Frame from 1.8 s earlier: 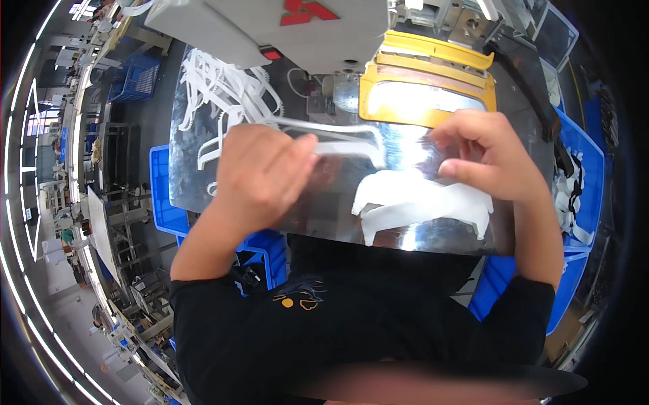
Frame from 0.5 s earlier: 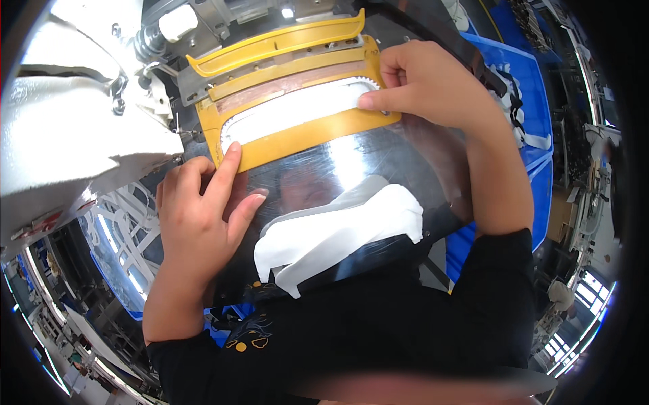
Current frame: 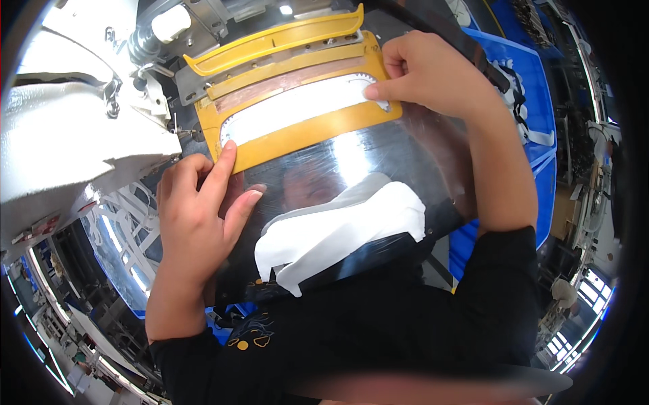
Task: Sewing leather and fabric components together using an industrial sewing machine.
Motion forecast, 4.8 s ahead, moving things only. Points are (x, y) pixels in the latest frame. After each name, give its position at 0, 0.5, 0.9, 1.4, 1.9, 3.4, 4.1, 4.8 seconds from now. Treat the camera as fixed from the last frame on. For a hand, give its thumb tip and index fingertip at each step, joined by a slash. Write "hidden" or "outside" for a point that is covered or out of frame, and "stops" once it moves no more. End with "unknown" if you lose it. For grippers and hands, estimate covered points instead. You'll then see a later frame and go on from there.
white notched reinforcement strip: (298, 109) (293, 112) (286, 116) (286, 116) (286, 116) hidden hidden hidden
white fabric piece: (352, 231) (352, 231) (332, 239) (318, 221) (321, 179) (299, 100) (304, 99) (303, 104)
left hand: (252, 195)/(230, 151) (251, 194)/(232, 160) (261, 207)/(248, 180) (280, 236)/(270, 224) (302, 254)/(271, 223) (256, 193)/(234, 153) (236, 183)/(229, 155) (233, 190)/(227, 157)
right hand: (371, 92)/(409, 84) (368, 142)/(381, 114) (359, 231)/(356, 214) (354, 217)/(370, 195) (367, 176)/(364, 166) (313, 92)/(320, 82) (360, 90)/(385, 89) (391, 101)/(397, 95)

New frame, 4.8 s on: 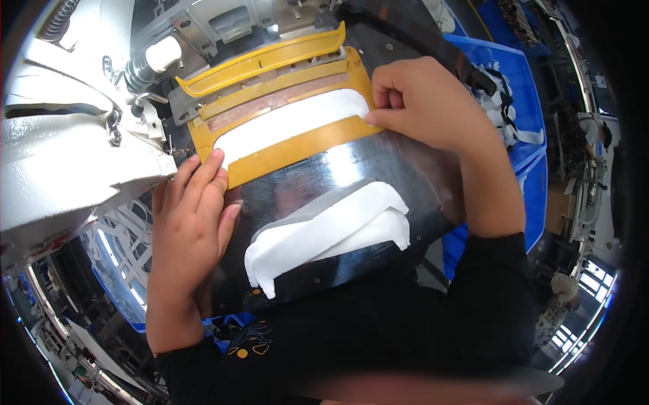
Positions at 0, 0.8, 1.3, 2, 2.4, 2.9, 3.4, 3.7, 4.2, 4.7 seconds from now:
black leather piece: hidden (392, 26) (356, 71) (263, 132) (264, 130) (275, 125) (292, 117) (292, 118) (286, 121) hidden
left hand: (227, 207)/(219, 175) (239, 215)/(226, 185) (233, 203)/(220, 181) (237, 205)/(227, 170) (242, 207)/(228, 172) (236, 203)/(225, 174) (239, 207)/(221, 177) (239, 206)/(221, 178) (235, 213)/(221, 184) (241, 219)/(230, 194)
right hand: (375, 114)/(381, 108) (397, 26)/(405, 7) (384, 65)/(371, 57) (266, 117)/(271, 106) (265, 118)/(269, 107) (289, 118)/(310, 99) (344, 100)/(373, 97) (379, 113)/(384, 103) (395, 128)/(375, 115) (406, 22)/(383, 40)

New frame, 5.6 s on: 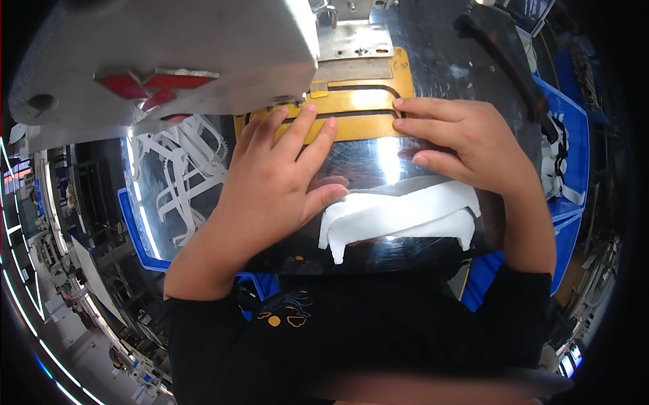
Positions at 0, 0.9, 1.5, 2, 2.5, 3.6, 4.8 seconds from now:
yellow hinged sewing template: (330, 101) (337, 100) (371, 88) (373, 63) (371, 63) (345, 81) (300, 87)
left hand: (338, 191)/(328, 125) (348, 193)/(341, 128) (357, 201)/(348, 141) (346, 180)/(329, 124) (322, 156)/(302, 110) (308, 162)/(292, 106) (304, 170)/(303, 107)
right hand: (416, 154)/(404, 128) (402, 162)/(395, 129) (420, 137)/(412, 110) (422, 109)/(412, 84) (420, 108)/(410, 83) (404, 124)/(394, 101) (408, 120)/(410, 93)

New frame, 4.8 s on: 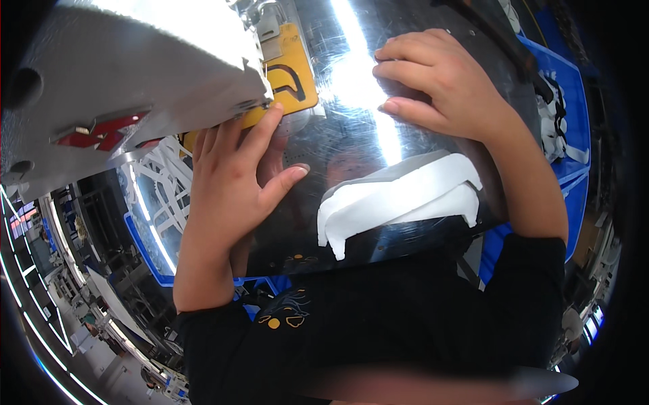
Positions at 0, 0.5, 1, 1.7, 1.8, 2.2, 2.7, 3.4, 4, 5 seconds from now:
yellow hinged sewing template: (276, 86) (275, 74) (272, 74) (272, 95) (274, 98) (253, 123) (272, 111) (268, 115) (351, 93) (364, 82)
black leather piece: hidden hidden hidden hidden hidden hidden hidden hidden (353, 91) (370, 81)
left hand: (290, 170)/(277, 107) (286, 159)/(265, 97) (284, 164)/(266, 99) (288, 184)/(270, 109) (289, 187)/(270, 114) (304, 209)/(287, 136) (335, 218)/(319, 135) (332, 199)/(314, 137) (328, 199)/(304, 140) (321, 187)/(291, 128)
right hand: (388, 102)/(386, 73) (392, 102)/(387, 72) (390, 102)/(386, 72) (392, 101)/(386, 72) (392, 102)/(387, 72) (391, 101)/(388, 73) (386, 106)/(382, 76) (367, 105)/(368, 82) (421, 80)/(402, 66) (422, 75)/(429, 55)

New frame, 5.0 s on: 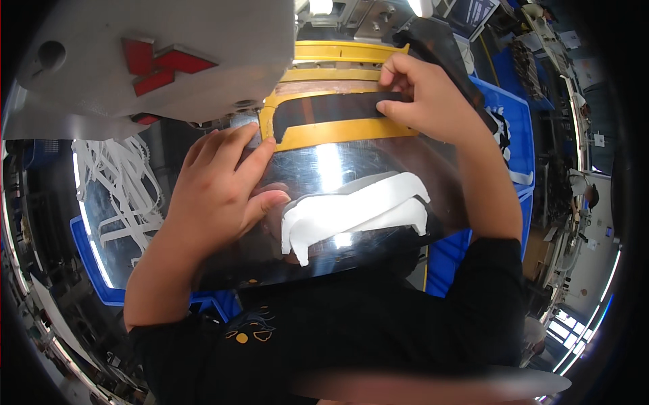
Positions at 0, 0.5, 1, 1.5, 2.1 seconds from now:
black leather piece: (337, 107) (360, 168) (57, 241) hidden hidden
white notched reinforcement strip: hidden (143, 255) (143, 255) (142, 249) (307, 246)
left hand: (286, 198)/(262, 141) (283, 201)/(275, 165) (60, 289)/(59, 282) (143, 258)/(136, 253) (320, 300)/(327, 292)
right hand: (383, 105)/(392, 88) (447, 169)/(463, 149) (425, 101)/(419, 90) (404, 108)/(399, 100) (373, 224)/(347, 173)

